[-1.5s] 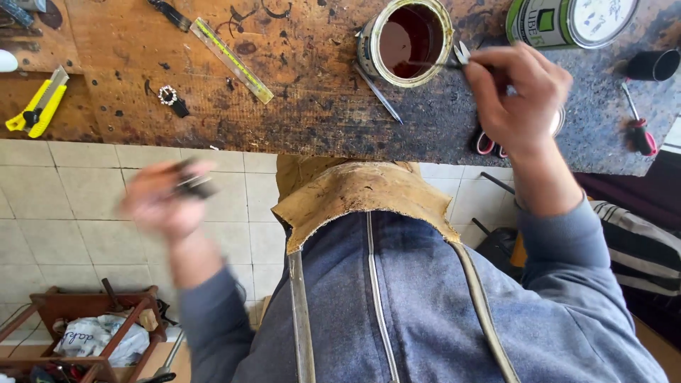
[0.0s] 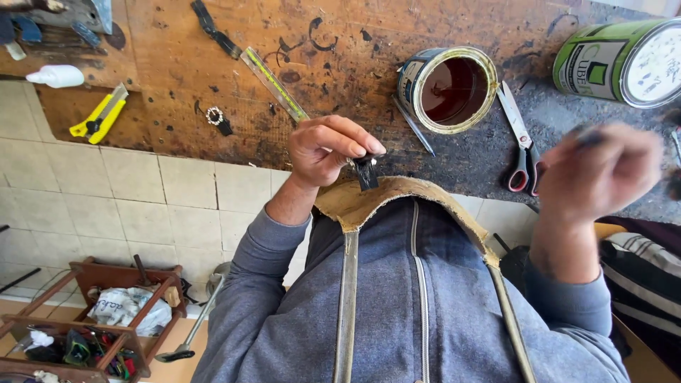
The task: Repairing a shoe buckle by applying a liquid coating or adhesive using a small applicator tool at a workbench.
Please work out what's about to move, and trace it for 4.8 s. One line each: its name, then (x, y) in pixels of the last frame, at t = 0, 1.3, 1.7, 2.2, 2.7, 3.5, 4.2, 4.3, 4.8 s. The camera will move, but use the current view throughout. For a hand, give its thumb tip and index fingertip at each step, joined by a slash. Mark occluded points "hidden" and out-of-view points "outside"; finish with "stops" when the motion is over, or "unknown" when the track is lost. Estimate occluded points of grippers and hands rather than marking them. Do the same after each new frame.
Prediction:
shoe buckle with black leather strap: (364, 168) (357, 156) (356, 168) (356, 169) (353, 162) (354, 171) (295, 148) (288, 144) (289, 132)
black-handled screwdriver applicator: (583, 138) (416, 198) (405, 179) (402, 185) (401, 198) (404, 180) (484, 107) (478, 99) (472, 100)
left hand: (354, 149)/(358, 154) (346, 154)/(352, 145) (349, 164)/(358, 154) (348, 162)/(356, 152) (344, 162)/(353, 154) (349, 167)/(356, 157) (287, 150)/(285, 142) (280, 149)/(277, 140) (283, 139)/(277, 132)
right hand: (607, 137)/(591, 134) (428, 205)/(437, 198) (421, 193)/(429, 183) (416, 200)/(424, 190) (421, 207)/(426, 199) (423, 192)/(427, 183) (496, 104)/(498, 108) (484, 98)/(490, 101) (488, 96)/(490, 100)

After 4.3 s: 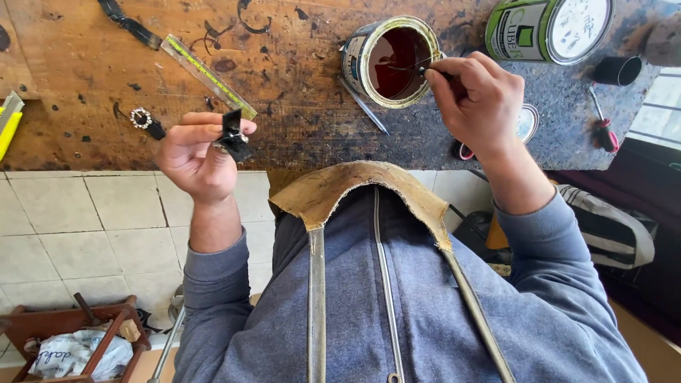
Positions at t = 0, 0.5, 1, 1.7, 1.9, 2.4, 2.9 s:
shoe buckle with black leather strap: (233, 137) (232, 124) (277, 148) (327, 216) (326, 208) (328, 200) (329, 195)
black-handled screwdriver applicator: (424, 71) (419, 73) (503, 63) (382, 189) (375, 202) (376, 186) (378, 177)
left hand: (224, 143)/(220, 134) (227, 133)/(218, 125) (261, 149)/(261, 143) (312, 209)/(324, 200) (316, 205)/(325, 196) (320, 196)/(324, 184) (320, 188)/(323, 179)
right hand: (429, 70)/(435, 72) (433, 67)/(435, 71) (527, 74)/(523, 75) (410, 193)/(410, 179) (402, 201)/(402, 187) (401, 190)/(402, 178) (406, 180)/(408, 169)

